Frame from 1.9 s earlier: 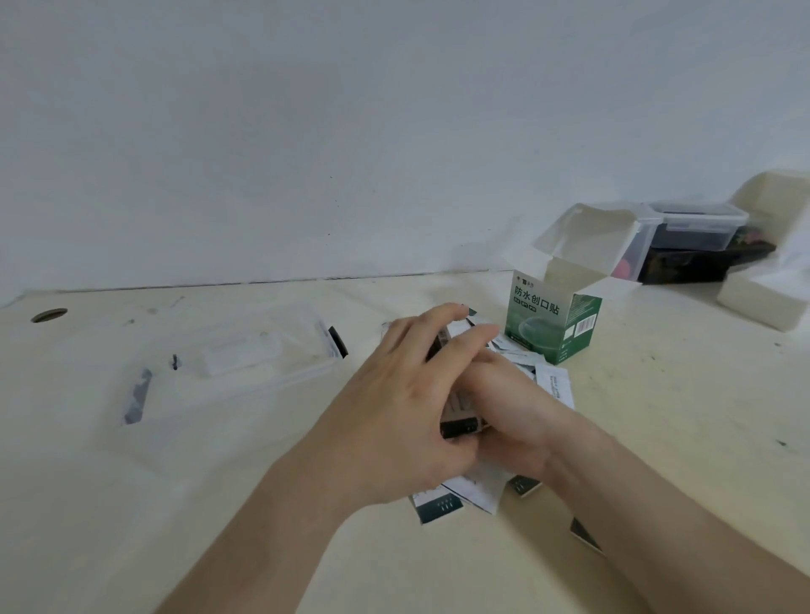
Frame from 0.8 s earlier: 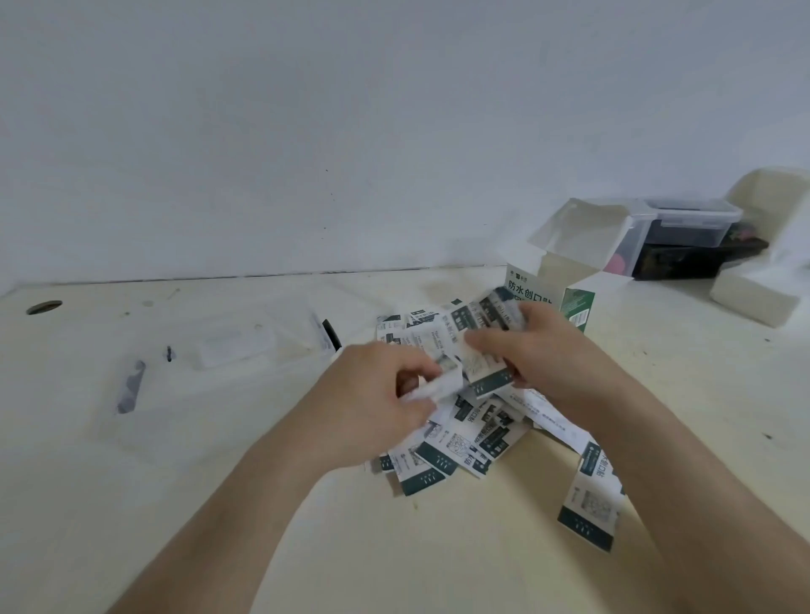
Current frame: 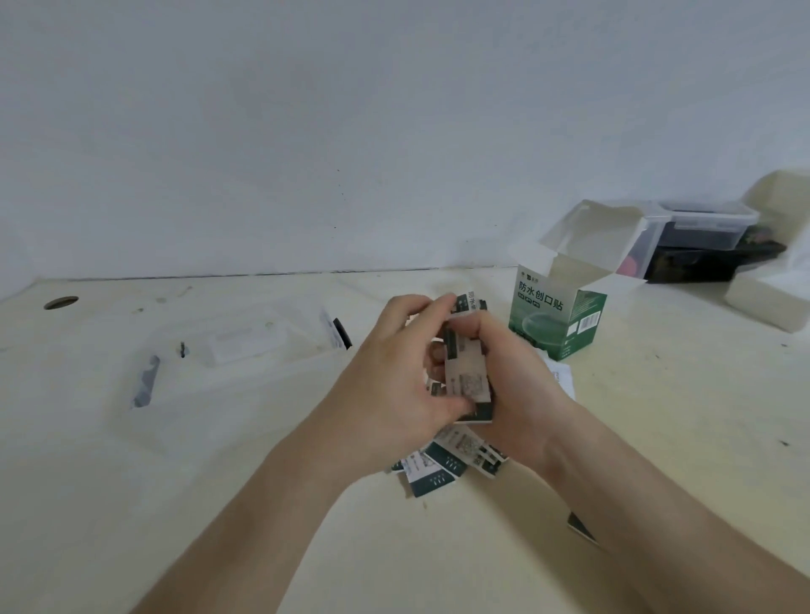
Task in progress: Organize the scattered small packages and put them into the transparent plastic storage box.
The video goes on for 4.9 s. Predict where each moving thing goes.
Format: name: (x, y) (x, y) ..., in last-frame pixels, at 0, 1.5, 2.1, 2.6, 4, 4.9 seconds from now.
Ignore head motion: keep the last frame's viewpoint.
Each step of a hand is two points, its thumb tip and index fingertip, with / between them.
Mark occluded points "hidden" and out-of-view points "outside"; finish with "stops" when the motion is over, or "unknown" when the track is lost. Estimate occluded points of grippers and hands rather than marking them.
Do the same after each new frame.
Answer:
stack of wrapped bandages: (467, 363) (324, 345) (286, 330) (287, 332) (235, 447) (218, 432)
left hand: (473, 406)/(457, 286) (314, 336)/(334, 313) (323, 417)/(291, 240) (313, 393)/(276, 239) (167, 349)/(183, 336) (477, 384)/(443, 370)
right hand: (442, 327)/(434, 337) (318, 373)/(341, 344) (282, 339)/(308, 334) (278, 334)/(294, 325) (228, 386)/(233, 396) (470, 388)/(458, 347)

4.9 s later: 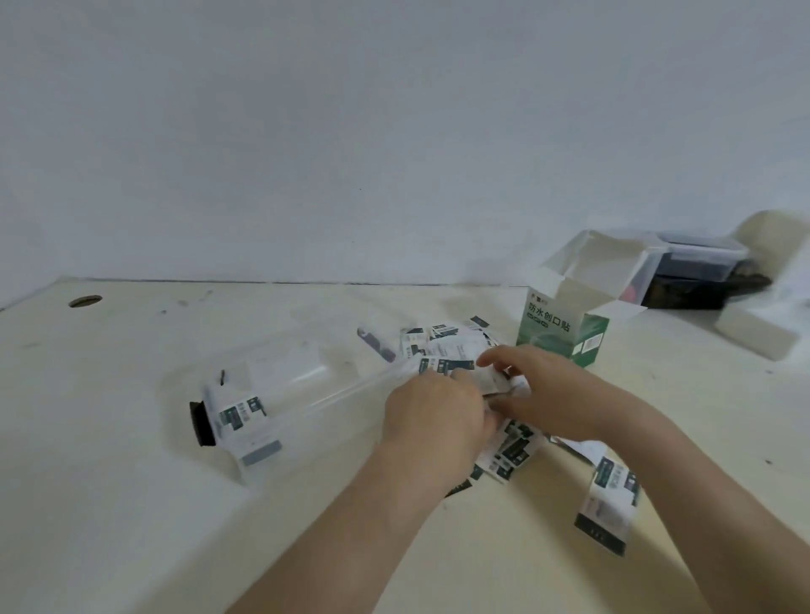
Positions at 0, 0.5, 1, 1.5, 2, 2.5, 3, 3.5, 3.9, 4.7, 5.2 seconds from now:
stack of wrapped bandages: (487, 380) (484, 386) (515, 368) (550, 376) (545, 366) (559, 376) (546, 383) (554, 373) (539, 378) (531, 375) (530, 389)
left hand: (494, 396)/(462, 381) (478, 370)/(481, 364) (491, 357)/(495, 331) (501, 382)/(493, 364) (476, 320)/(492, 310) (565, 392)/(572, 370) (485, 430)/(479, 429) (497, 339)/(499, 338) (484, 386)/(476, 369) (508, 406)/(468, 381) (449, 361)/(461, 326)
right hand: (486, 400)/(474, 361) (493, 378)/(480, 360) (494, 338)/(463, 343) (521, 368)/(511, 348) (523, 331)/(512, 325) (534, 328)/(504, 334) (517, 354)/(507, 340) (556, 302)/(515, 314) (534, 330)/(503, 323) (505, 387)/(499, 365) (497, 352)/(496, 345)

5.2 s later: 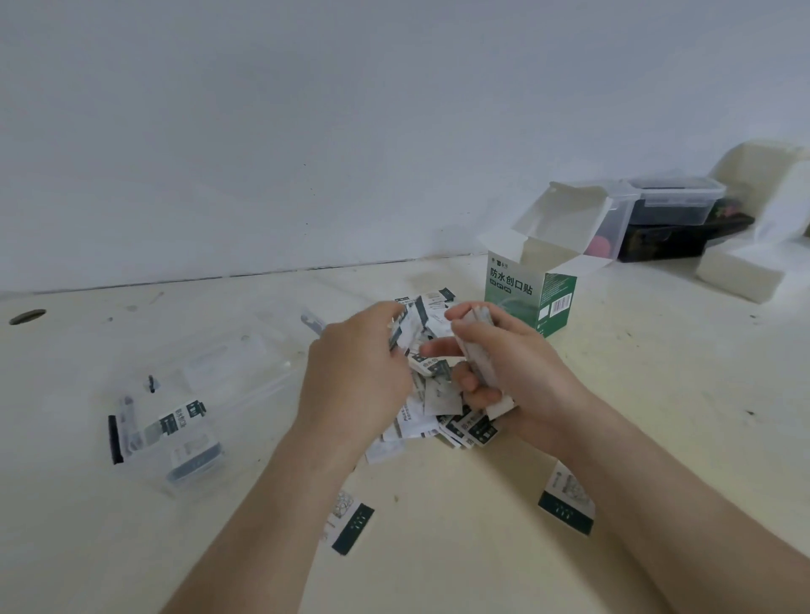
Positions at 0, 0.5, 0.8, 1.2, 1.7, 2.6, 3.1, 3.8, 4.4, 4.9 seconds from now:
stack of wrapped bandages: (485, 362) (506, 344) (503, 358) (492, 374) (483, 342) (389, 326) (254, 322) (216, 379) (188, 415) (182, 415)
left hand: (396, 341)/(407, 301) (499, 395)/(532, 300) (536, 431)/(512, 347) (519, 424)/(497, 263) (519, 402)/(475, 259) (396, 287)/(403, 287) (210, 254)/(224, 298) (142, 338)/(156, 336) (166, 357)/(186, 362) (166, 355)/(185, 353)
right hand: (447, 325)/(445, 318) (498, 296)/(474, 277) (500, 281)/(482, 292) (450, 296)/(427, 326) (454, 321)/(433, 315) (392, 367)/(353, 301) (210, 328)/(244, 316) (219, 403)/(241, 381) (172, 430)/(193, 414) (187, 394)/(199, 392)

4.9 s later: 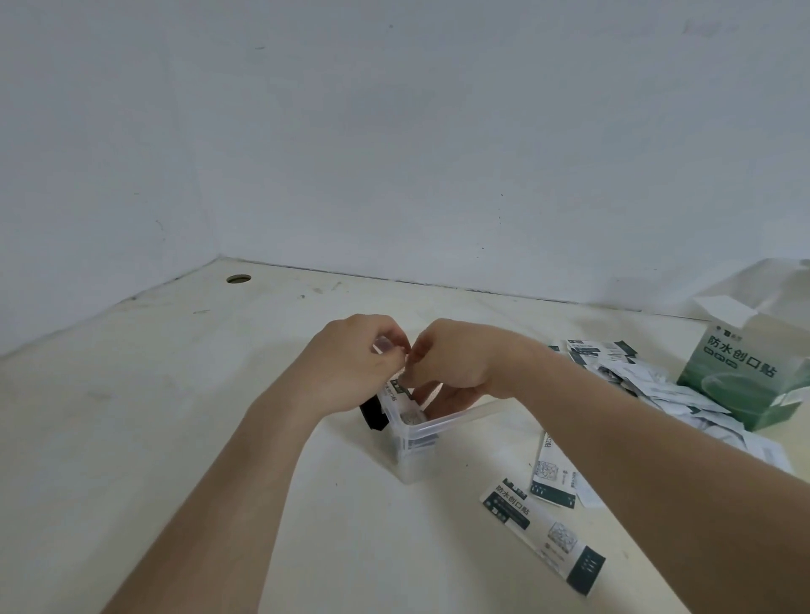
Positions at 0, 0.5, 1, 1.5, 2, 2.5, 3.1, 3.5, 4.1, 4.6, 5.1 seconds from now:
stack of wrapped bandages: (405, 403) (411, 407) (409, 423) (405, 412) stops
stack of wrapped bandages: hidden hidden hidden hidden (662, 447) (647, 434) (671, 395) (703, 385) (686, 408) (671, 412) (652, 448)
left hand: (402, 346)/(415, 348) (400, 347)/(430, 370) (407, 376)/(432, 411) (490, 321)/(529, 343) (662, 496)/(614, 419) (646, 443)/(625, 401) (665, 383)/(682, 387) (690, 465)/(664, 418) (622, 414)/(654, 376) (635, 378)/(637, 333) (668, 317)/(749, 296)
right hand: (409, 384)/(410, 384) (434, 366)/(427, 381) (461, 386)/(443, 393) (580, 319)/(549, 313) (652, 480)/(621, 398) (673, 417)/(649, 393) (669, 400)/(656, 380) (721, 374)/(712, 385) (700, 398)/(694, 404) (656, 394)/(631, 380) (639, 433)/(637, 426)

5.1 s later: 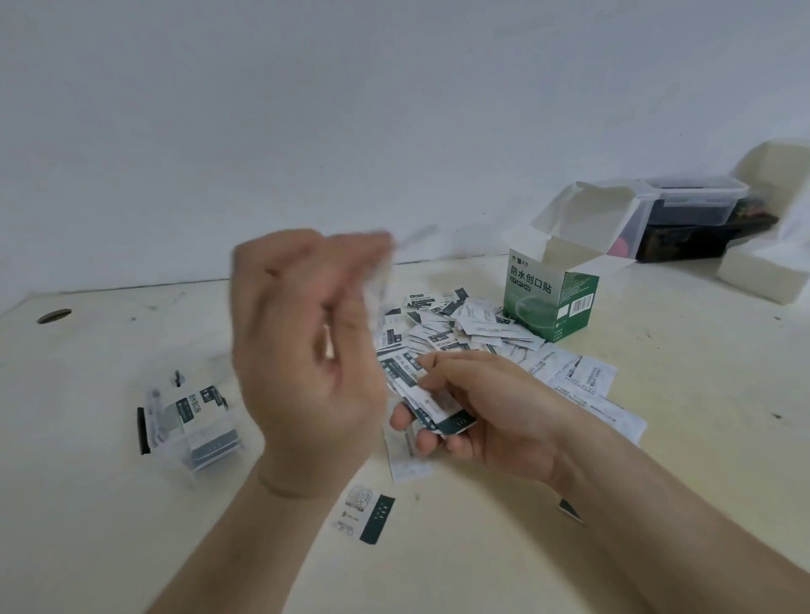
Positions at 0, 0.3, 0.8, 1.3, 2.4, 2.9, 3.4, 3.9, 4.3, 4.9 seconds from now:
stack of wrapped bandages: (428, 392) (485, 415) (448, 327) (467, 323) (485, 326) (473, 353) (453, 380) (469, 384) (456, 367) (449, 338)
left hand: (350, 273)/(385, 239) (464, 354)/(522, 291) (436, 328)/(411, 283) (460, 355)/(440, 315) (410, 393)/(427, 370) (396, 319)/(437, 298) (411, 325)/(447, 286) (444, 328)/(449, 333) (447, 327)/(461, 336) (499, 361)/(470, 320)
right hand: (418, 381)/(410, 376) (445, 333)/(453, 354) (445, 315)/(411, 320) (452, 324)/(444, 333) (486, 336)/(490, 351) (461, 343)/(437, 359) (424, 340)/(411, 382) (446, 387)/(426, 394) (444, 332)/(423, 341) (472, 334)/(465, 317)

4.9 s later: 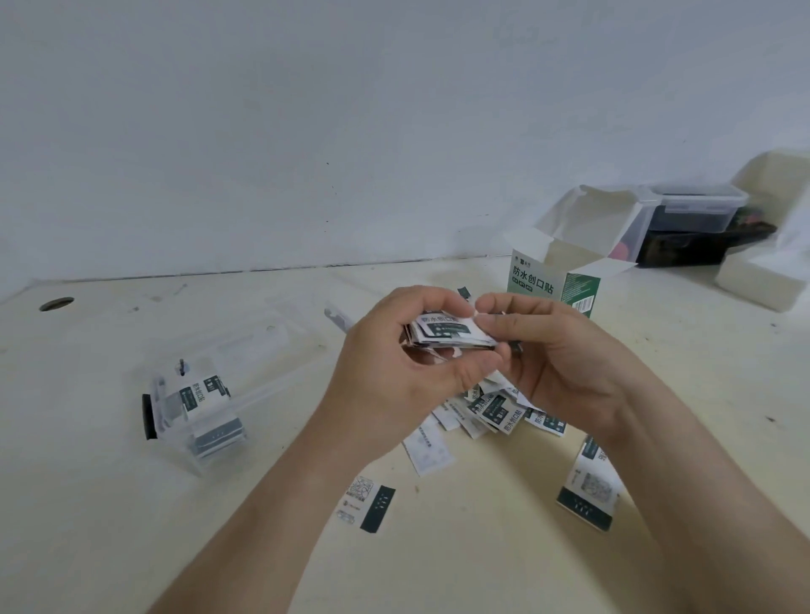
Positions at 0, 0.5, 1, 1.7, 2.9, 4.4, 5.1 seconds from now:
stack of wrapped bandages: (453, 333) (428, 361) (457, 346) (457, 354) (247, 392) (249, 400) (249, 400)
left hand: (502, 356)/(474, 316) (448, 304)/(431, 340) (440, 301)/(445, 293) (516, 413)/(492, 260) (170, 382)/(182, 406) (451, 374)/(455, 322) (417, 383)/(464, 352)
right hand: (476, 330)/(469, 313) (428, 381)/(436, 382) (453, 352)/(428, 358) (451, 341)/(425, 330) (245, 370)/(260, 370) (473, 345)/(471, 344) (464, 339)/(454, 337)

